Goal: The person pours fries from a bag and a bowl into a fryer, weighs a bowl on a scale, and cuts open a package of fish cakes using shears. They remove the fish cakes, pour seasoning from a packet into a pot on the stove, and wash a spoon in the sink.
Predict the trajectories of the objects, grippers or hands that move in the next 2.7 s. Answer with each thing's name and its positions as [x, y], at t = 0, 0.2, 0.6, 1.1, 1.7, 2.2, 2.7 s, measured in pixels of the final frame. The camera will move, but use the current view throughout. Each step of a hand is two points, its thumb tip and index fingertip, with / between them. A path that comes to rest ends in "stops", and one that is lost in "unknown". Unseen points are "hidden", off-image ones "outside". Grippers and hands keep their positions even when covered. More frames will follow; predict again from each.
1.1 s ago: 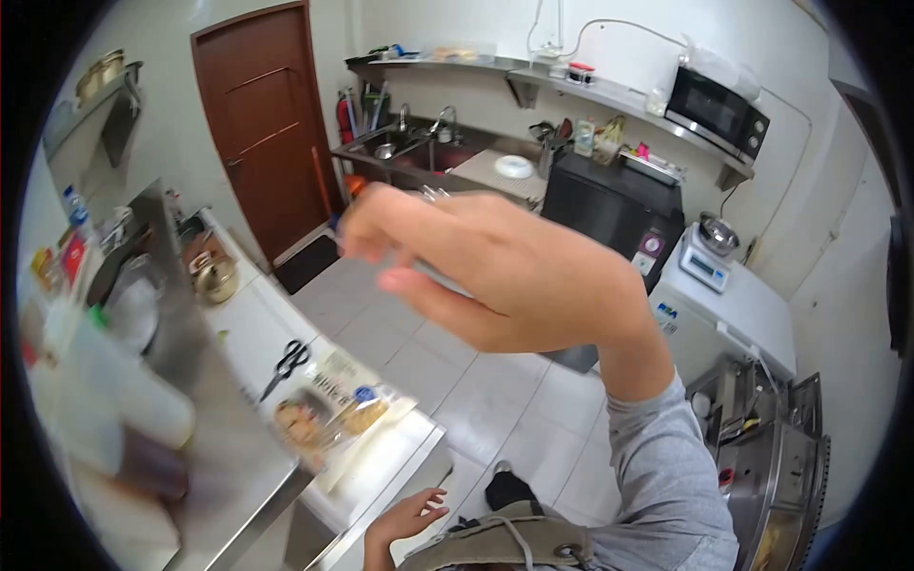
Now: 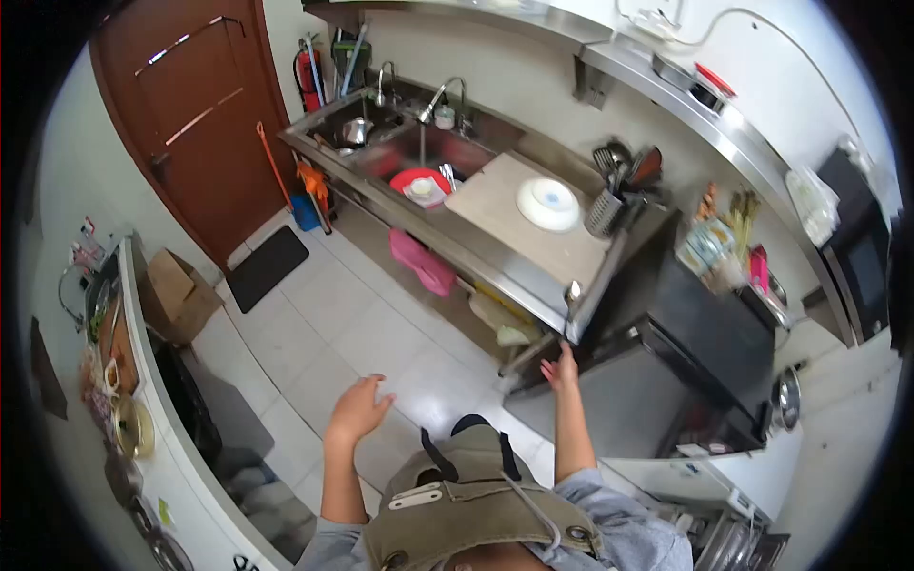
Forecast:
metal spoon: [571, 305] [570, 301] [482, 184] [395, 161] [397, 147] stops
left hand: [394, 399]/[382, 384] [414, 343]/[408, 332] [455, 207]/[465, 219] [393, 165]/[397, 167] [392, 147]/[398, 156] [398, 155]/[402, 159] [390, 152]/[395, 156]
right hand: [560, 343]/[556, 352] [557, 334]/[552, 341] [474, 218]/[467, 220] [476, 123]/[478, 124] stops

